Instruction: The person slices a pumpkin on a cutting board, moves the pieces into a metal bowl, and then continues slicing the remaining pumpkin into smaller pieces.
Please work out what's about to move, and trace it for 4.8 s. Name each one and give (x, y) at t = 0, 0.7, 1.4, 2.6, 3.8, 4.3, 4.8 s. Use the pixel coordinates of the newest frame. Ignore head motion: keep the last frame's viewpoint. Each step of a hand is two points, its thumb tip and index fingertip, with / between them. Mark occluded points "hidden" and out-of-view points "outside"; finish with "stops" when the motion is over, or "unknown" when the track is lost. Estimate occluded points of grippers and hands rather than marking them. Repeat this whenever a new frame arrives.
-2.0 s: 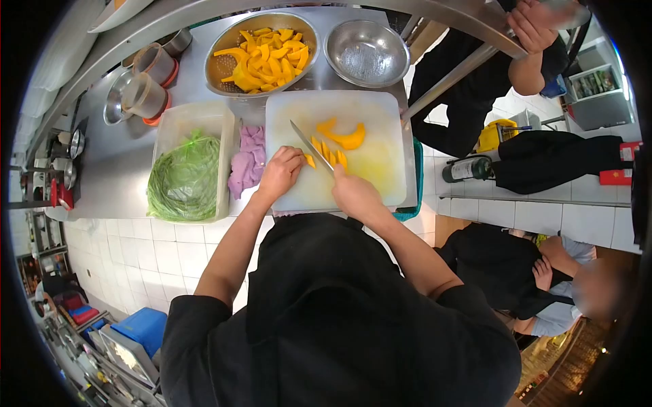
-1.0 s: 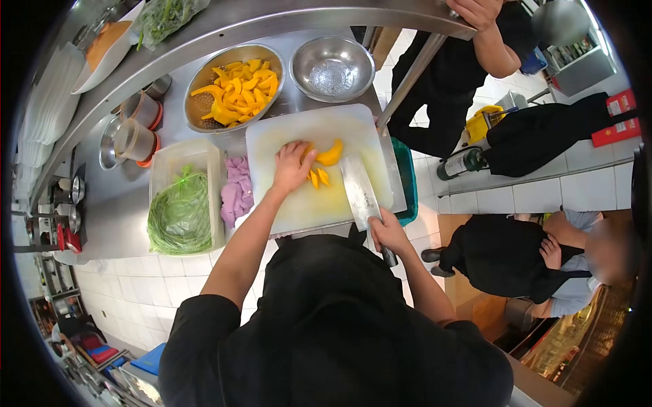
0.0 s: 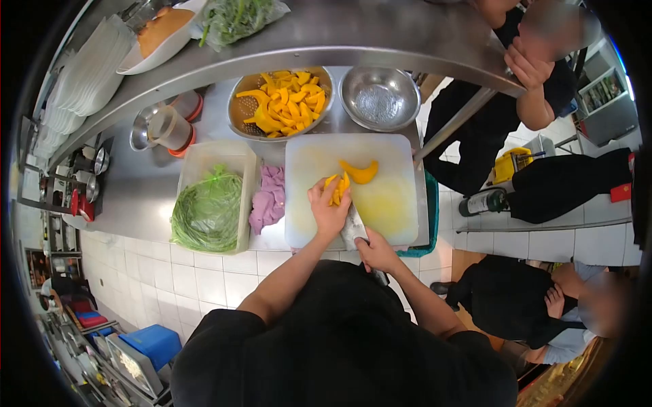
large kitchen knife: (354, 227) (387, 210) (398, 212) (370, 200) (351, 175) (347, 176) (356, 192)
curved pumpkin slice: (361, 174) (361, 174) (366, 175) (361, 204) (353, 186) (348, 187) (352, 208)
left hand: (348, 192)/(337, 178) (337, 231)/(345, 226) (351, 164)/(339, 159) (353, 203)/(355, 194) (340, 180)/(343, 175) (334, 181)/(337, 177) (340, 206)/(345, 201)
right hand: (357, 241)/(354, 230) (392, 236)/(389, 234) (399, 236)/(401, 240) (382, 237)/(386, 228) (367, 207)/(370, 202) (363, 206)/(365, 201) (372, 218)/(375, 211)

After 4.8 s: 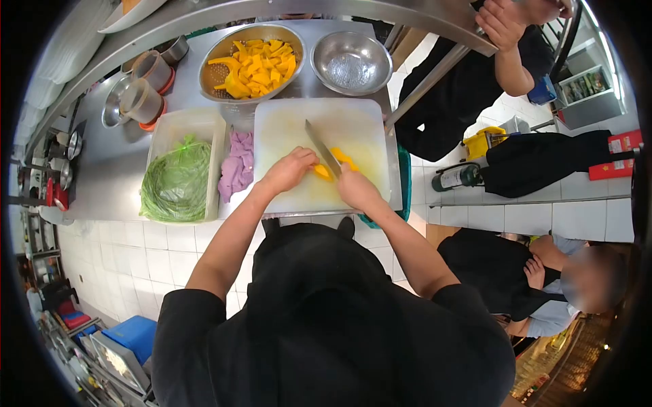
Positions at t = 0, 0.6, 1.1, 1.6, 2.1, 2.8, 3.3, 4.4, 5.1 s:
large kitchen knife: (326, 155) (326, 169) (320, 159) (317, 165) (315, 167) (385, 174) (389, 188) (313, 108) (357, 174)
left hand: (310, 168)/(315, 162) (311, 175)/(318, 170) (305, 175)/(310, 170) (305, 173)/(310, 168) (304, 172)/(307, 166) (320, 202)/(326, 197) (321, 165)/(305, 146) (268, 57)/(263, 55) (210, 51)/(208, 50)
right hand: (343, 180)/(346, 174) (348, 205)/(349, 198) (341, 193)/(344, 186) (338, 198)/(339, 192) (339, 198)/(340, 190) (387, 200)/(392, 204) (393, 209)/(389, 211) (320, 127)/(320, 135) (374, 193)/(382, 192)

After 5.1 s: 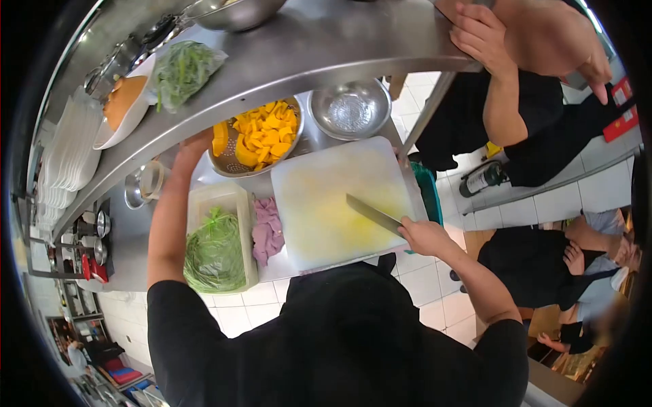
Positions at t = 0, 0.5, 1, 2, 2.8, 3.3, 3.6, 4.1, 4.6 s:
large kitchen knife: (381, 218) (369, 219) (364, 222) (350, 215) (345, 208) (358, 198) (354, 197) (359, 204) (358, 217)
thick pumpkin wedge: (220, 137) (338, 225) (338, 221) (339, 224) (338, 222) (341, 214) (349, 218) (342, 219) (342, 218)
left hand: (211, 128)/(208, 126) (330, 214)/(328, 204) (325, 214)/(322, 206) (326, 220)/(349, 192) (333, 206)/(310, 172) (327, 203)/(326, 193) (327, 218)/(330, 205) (329, 222)/(333, 207) (328, 220)/(338, 206)
right hand: (401, 233)/(408, 229) (386, 248)/(387, 240) (387, 253)/(391, 247) (366, 244)/(367, 239) (364, 231)/(364, 220) (370, 217)/(369, 212) (374, 226)/(371, 220) (380, 234)/(382, 232) (389, 244)/(387, 236)

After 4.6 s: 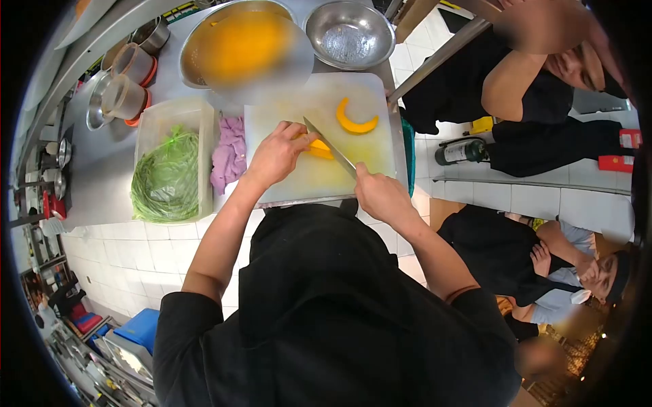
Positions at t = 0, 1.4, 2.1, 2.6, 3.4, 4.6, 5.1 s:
large kitchen knife: (335, 151) (318, 143) (311, 150) (311, 149) (292, 146) (291, 149) (281, 139)
thick pumpkin wedge: (318, 149) (305, 144) (297, 145) (295, 151) (286, 154) (288, 160) (286, 155)
left hand: (301, 149)/(316, 134) (296, 144)/(299, 129) (292, 145)/(292, 131) (288, 145)/(289, 132) (278, 154)/(280, 142) (277, 162)/(279, 156) (276, 157)/(277, 152)
right hand: (366, 187)/(365, 179) (344, 175)/(343, 167) (330, 178)/(333, 173) (337, 180)/(338, 173) (314, 176)/(317, 169) (321, 180)/(322, 169) (305, 169)/(309, 162)

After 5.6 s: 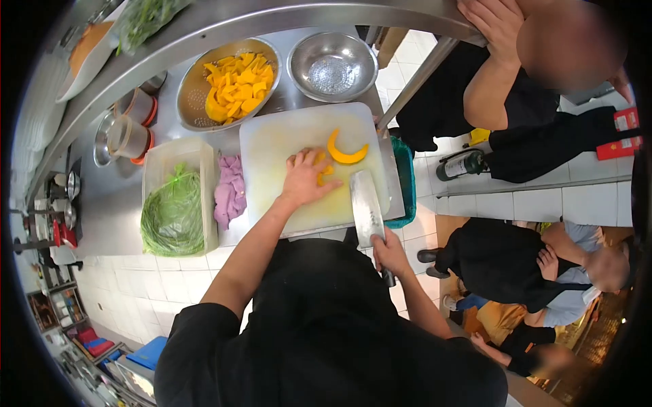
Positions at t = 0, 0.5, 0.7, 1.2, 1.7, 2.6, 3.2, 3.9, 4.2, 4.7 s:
large kitchen knife: (368, 212) (334, 204) (334, 198) (293, 113) (387, 167) (308, 164) (301, 165) (294, 157) (302, 177) (293, 165)
crescent pumpkin slice: (344, 157) (344, 157) (344, 157) (344, 157) (343, 162) (303, 178) (296, 175) (299, 181) (296, 183) (292, 181)
bunch of cut pumpkin pieces: (323, 169) (321, 181) (321, 174) (242, 81) hidden hidden hidden hidden hidden hidden
left hand: (337, 185)/(330, 161) (331, 180)/(323, 168) (330, 175)/(323, 164) (253, 72)/(248, 71) (330, 141)/(323, 135) (292, 173)/(300, 163) (288, 169)/(291, 159) (292, 181)/(294, 172) (287, 180)/(289, 175) (282, 183)/(286, 179)
right hand: (373, 236)/(369, 234) (334, 223)/(333, 218) (331, 217)/(330, 210) (298, 134)/(298, 134) (386, 196)/(391, 197) (328, 196)/(330, 189) (323, 198)/(325, 187) (313, 183)/(316, 172) (331, 212)/(333, 203) (322, 195)/(323, 185)

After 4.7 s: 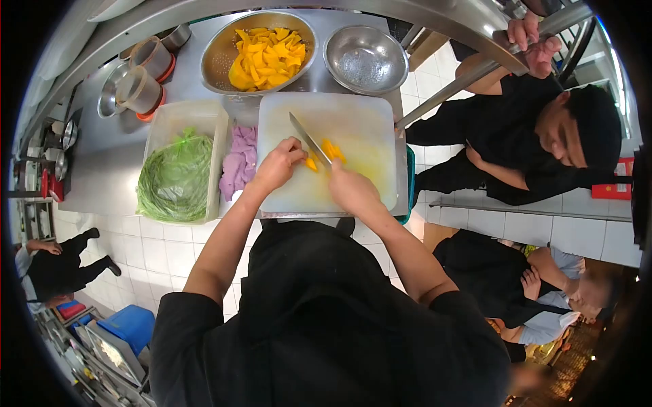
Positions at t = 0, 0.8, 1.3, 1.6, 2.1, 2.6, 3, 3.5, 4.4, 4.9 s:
large kitchen knife: (315, 146) (320, 154) (322, 145) (313, 163) (315, 167) (329, 139) (368, 145) (368, 193) (340, 141) (350, 171)
bunch of cut pumpkin pieces: (332, 151) (332, 151) (332, 151) (332, 151) (332, 151) (313, 157) (339, 157) (352, 162) hidden hidden
left hand: (299, 162)/(304, 158) (303, 157)/(312, 152) (298, 154)/(302, 147) (296, 165)/(300, 159) (295, 166)/(303, 158) (315, 169)/(305, 137) (346, 179)/(339, 134) (371, 176)/(361, 156) (246, 47)/(240, 46) (225, 48)/(223, 36)
right hand: (339, 181)/(340, 171) (342, 191)/(343, 185) (341, 184)/(344, 174) (341, 198)/(341, 188) (340, 203)/(341, 197) (339, 173)/(344, 170) (375, 174)/(378, 174) (366, 214)/(363, 210) (343, 177)/(349, 176) (357, 199)/(363, 199)

